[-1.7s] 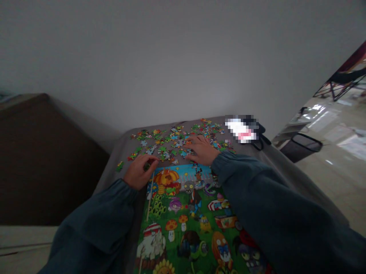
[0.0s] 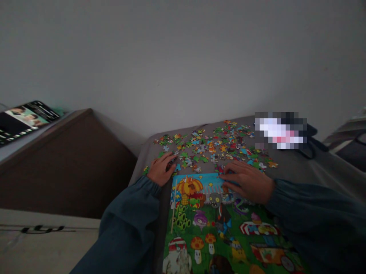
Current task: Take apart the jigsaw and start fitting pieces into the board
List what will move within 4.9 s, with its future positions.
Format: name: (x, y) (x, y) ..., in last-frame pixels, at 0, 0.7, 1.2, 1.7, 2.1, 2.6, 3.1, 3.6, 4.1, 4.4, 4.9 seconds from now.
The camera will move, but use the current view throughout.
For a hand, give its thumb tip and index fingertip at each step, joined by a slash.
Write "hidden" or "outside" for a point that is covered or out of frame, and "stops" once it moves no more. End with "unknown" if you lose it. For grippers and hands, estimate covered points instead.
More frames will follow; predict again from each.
blue-grey jigsaw piece: hidden (174, 157) (174, 157) (174, 157) (174, 157) (177, 162) (215, 190) (228, 161) (227, 163) (229, 160) (253, 138)
left hand: (175, 165)/(176, 157) (149, 155)/(150, 151) (173, 162)/(168, 157) (172, 162)/(169, 158) (173, 163)/(170, 159) (178, 166)/(176, 162) (209, 198)/(210, 192) (155, 153)/(155, 150) (168, 168)/(166, 164) (168, 167)/(165, 162) (169, 163)/(168, 158)
right hand: (225, 183)/(220, 180) (226, 183)/(220, 180) (225, 183)/(220, 181) (225, 183)/(220, 180) (225, 183)/(220, 180) (224, 182)/(219, 177) (219, 194)/(216, 193) (229, 163)/(225, 158) (228, 166)/(223, 161) (230, 163)/(225, 158) (250, 142)/(247, 136)

